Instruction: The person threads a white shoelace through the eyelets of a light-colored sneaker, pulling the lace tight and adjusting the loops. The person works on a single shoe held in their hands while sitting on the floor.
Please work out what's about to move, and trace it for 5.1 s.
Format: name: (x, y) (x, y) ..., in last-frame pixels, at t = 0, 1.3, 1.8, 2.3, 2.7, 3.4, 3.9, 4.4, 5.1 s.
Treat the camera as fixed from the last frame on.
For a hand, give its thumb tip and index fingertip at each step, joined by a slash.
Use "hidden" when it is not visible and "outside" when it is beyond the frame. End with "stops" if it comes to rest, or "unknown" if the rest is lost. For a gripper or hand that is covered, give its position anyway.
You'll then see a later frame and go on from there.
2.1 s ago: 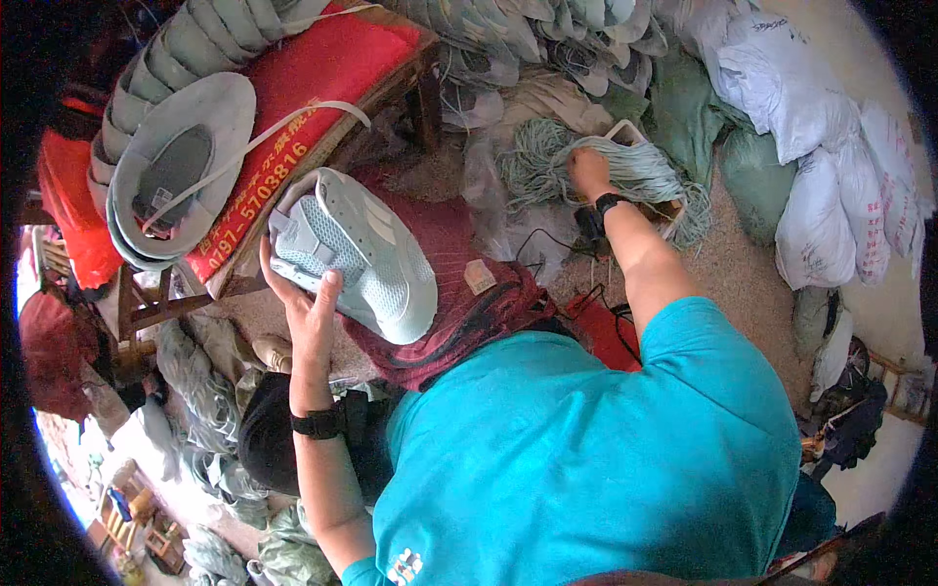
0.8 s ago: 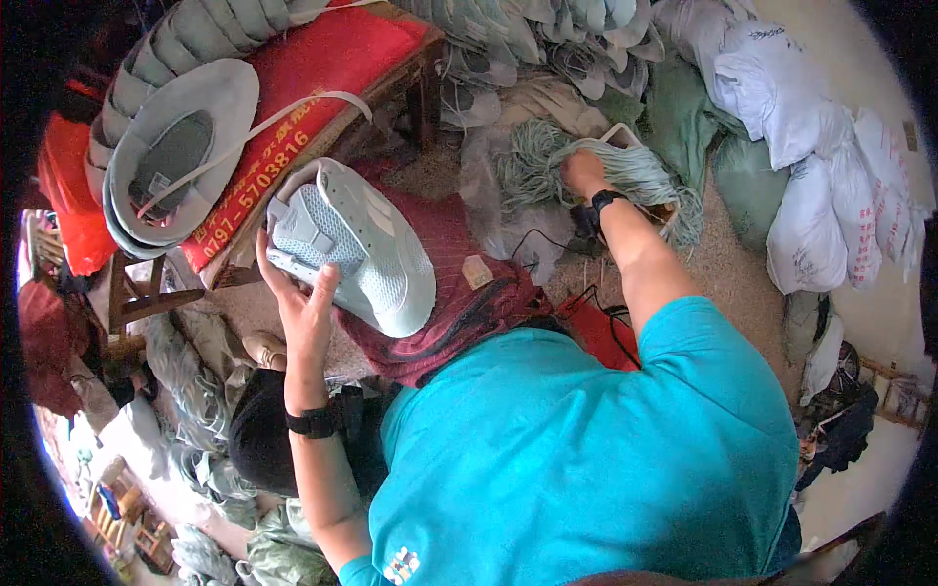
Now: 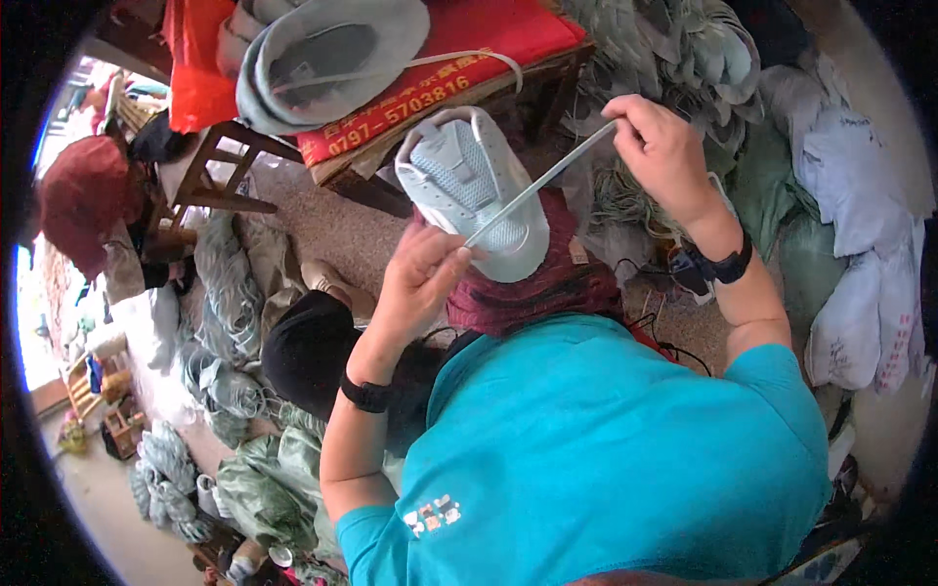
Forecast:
pale flat shoelace: (539, 183) (489, 198) (480, 202) (486, 206) (484, 200) (404, 220) (456, 202) (492, 186) (488, 196)
left hand: (465, 255)/(474, 256) (476, 227)/(477, 201) (479, 223)/(473, 201) (481, 218)/(471, 203) (477, 214)/(469, 204) (193, 361)/(192, 361) (220, 314)/(223, 308) (426, 221)/(435, 214) (463, 220)/(469, 234)
right hand: (622, 126)/(613, 113) (510, 196)/(513, 190) (500, 198)/(499, 195) (497, 200)/(498, 192) (493, 193)/(492, 189) (574, 175)/(575, 176) (662, 99)/(652, 89) (634, 125)/(626, 120) (517, 174)/(517, 182)

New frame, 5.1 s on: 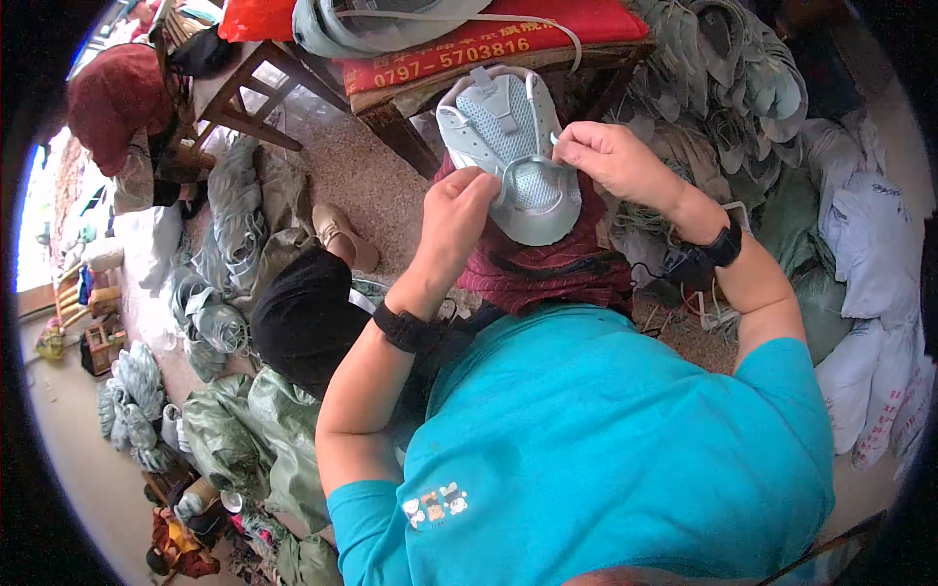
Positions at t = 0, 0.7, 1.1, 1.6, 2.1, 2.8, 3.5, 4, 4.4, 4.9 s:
light grey-blue sneaker upper: (510, 154) (511, 153) (516, 154) (517, 150) (526, 148) (515, 151) (500, 140) (474, 171) (474, 171) (505, 154)
pale flat shoelace: (525, 161) (525, 161) (528, 161) (532, 155) (541, 152) (520, 127) (493, 108) (544, 269) (493, 133) (486, 140)
left hand: (494, 179)/(497, 196) (489, 181)/(481, 170) (482, 176)/(484, 152) (496, 142)/(493, 140) (523, 143)/(518, 128) (513, 129)/(516, 124) (450, 70)/(467, 65) (611, 351)/(590, 382) outside/(445, 78) outside/(502, 73)
right hand: (559, 145)/(557, 155) (555, 150)/(556, 163) (545, 159)/(568, 162) (562, 146)/(532, 121) (567, 155)/(556, 134) (522, 95)/(519, 111) (516, 20)/(496, 8) unknown

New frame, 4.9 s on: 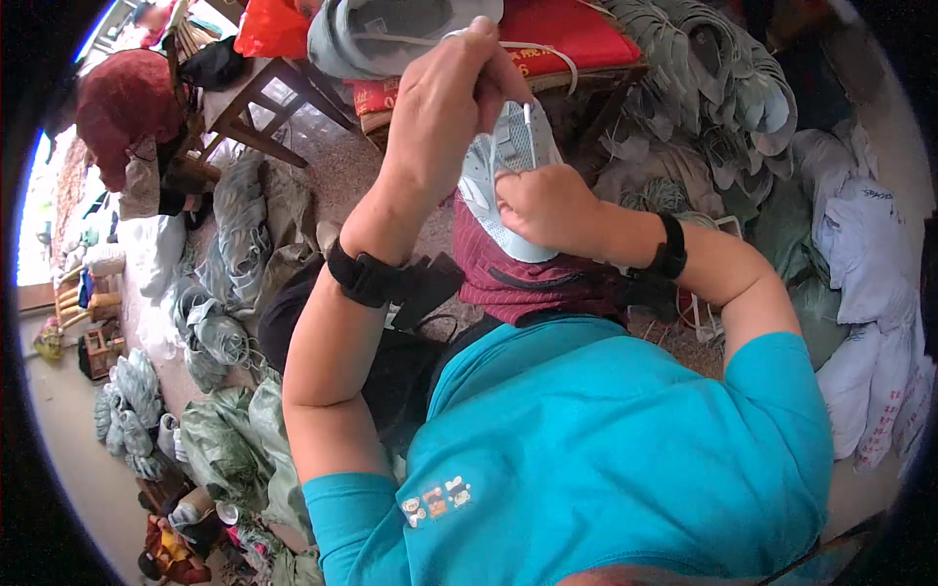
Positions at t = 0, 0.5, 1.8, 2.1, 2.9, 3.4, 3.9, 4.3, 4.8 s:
pale flat shoelace: (494, 158) (488, 137) (520, 174) (519, 175) (524, 179) (540, 172) (525, 149) (458, 157) (533, 148)
left hand: (468, 28)/(512, 97) (354, 9)/(413, 49) (476, 174)/(484, 181) (487, 181)/(483, 196) (489, 187)/(482, 173) (522, 144)/(522, 167) (499, 101)/(524, 138) (342, 71)/(391, 85) (491, 204)/(481, 198)
right hand: (507, 209)/(512, 197) (507, 180)/(510, 184) (560, 148)/(555, 163) (560, 151)/(557, 164) (556, 157)/(530, 130) (553, 167)/(557, 151) (511, 69)/(503, 83) (470, 139)/(452, 156) (662, 37)/(657, 39)

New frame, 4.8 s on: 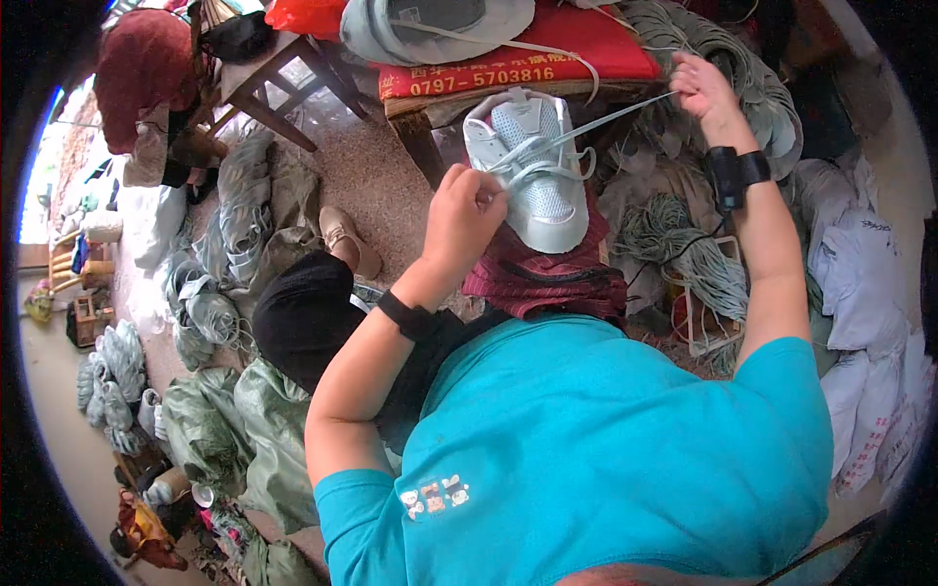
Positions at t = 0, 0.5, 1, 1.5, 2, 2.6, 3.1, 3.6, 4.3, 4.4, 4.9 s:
pale flat shoelace: (545, 149) (536, 158) (527, 166) (548, 166) (553, 167) (529, 160) stops
left hand: (501, 200)/(492, 193) (343, 153)/(345, 128) (455, 166)/(451, 163) (522, 176)/(520, 167) (507, 174)/(494, 173) (164, 238)/(157, 224) (423, 146)/(428, 139) (491, 167)/(494, 174) (495, 164)/(489, 154) (488, 160)/(490, 144) (494, 162)/(482, 161)
right hand: (676, 53)/(671, 55) (740, 74)/(743, 76) (568, 176)/(567, 164) (572, 174)/(571, 164) (705, 49)/(702, 61) (765, 62)/(751, 61) (598, 118)/(582, 122) (562, 154)/(571, 181) (571, 149)/(546, 111) (576, 151)/(551, 121) (569, 155)/(573, 143)

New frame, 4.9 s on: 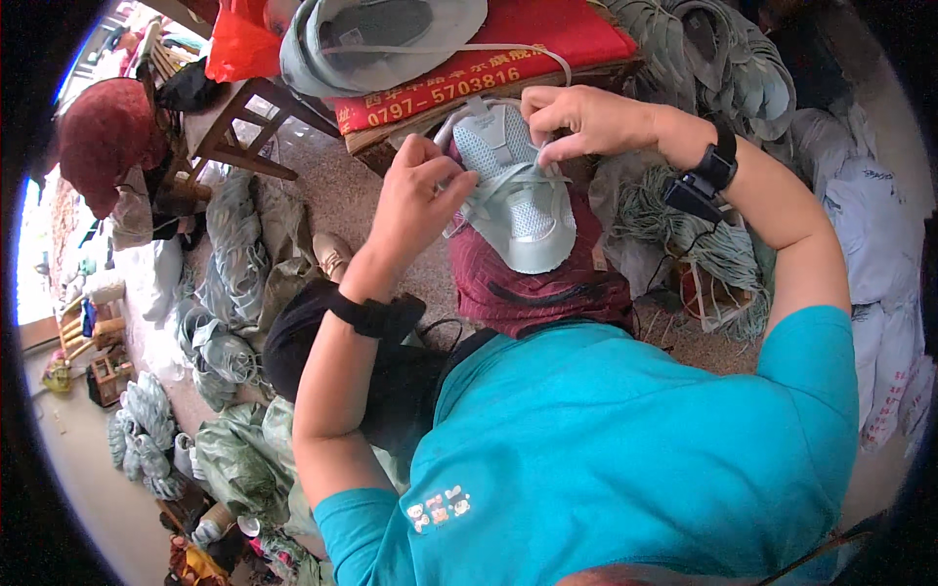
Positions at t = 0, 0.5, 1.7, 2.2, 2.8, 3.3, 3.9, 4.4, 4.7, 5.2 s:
pale flat shoelace: (509, 180) (474, 210) (473, 195) (496, 168) (504, 169) (509, 174) (500, 154) (530, 152) (527, 150) (523, 156)
left hand: (470, 182)/(458, 182) (424, 133)/(458, 158) (447, 171)/(449, 165) (487, 167)/(482, 159) (488, 179)/(483, 172) (486, 179)/(479, 174) (497, 168)/(489, 165) (518, 187)/(503, 166) (503, 190)/(488, 177) (458, 175)/(449, 184)
right hand: (549, 162)/(552, 147) (527, 234)/(528, 222) (488, 160)/(478, 150) outside (536, 163)/(535, 153) (532, 161)/(528, 146) (531, 157)/(529, 140) (585, 91)/(590, 83) (673, 61)/(679, 56) (763, 62)/(767, 63)

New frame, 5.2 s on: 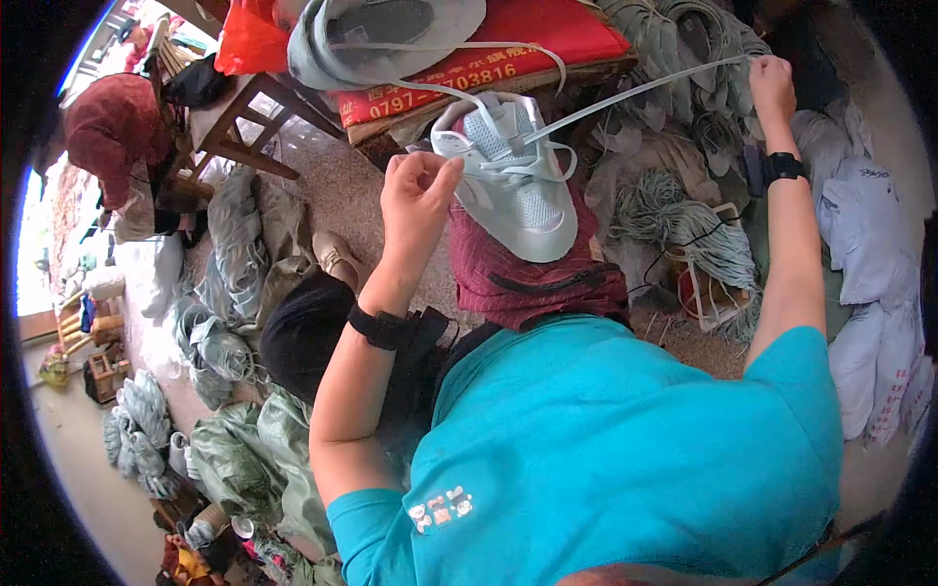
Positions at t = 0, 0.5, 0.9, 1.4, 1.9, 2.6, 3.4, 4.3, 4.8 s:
pale flat shoelace: (522, 151) (516, 174) (509, 162) (494, 165) (486, 158) (480, 163) (488, 163) (497, 171) (496, 170)
left hand: (458, 166)/(448, 175) (487, 139)/(491, 126) (451, 163)/(451, 156) (337, 180)/(338, 168) (367, 203)/(366, 194) (311, 178)/(316, 165) (240, 285)/(243, 273) (449, 177)/(454, 183) (453, 173)/(445, 170)
right hand: (758, 62)/(762, 63) (551, 197)/(557, 178) (556, 134)/(556, 127) (542, 153)/(538, 143) (522, 137)/(523, 129) (517, 158)/(515, 160) (661, 85)/(650, 83) (536, 131)/(536, 124) (524, 143)/(503, 122)

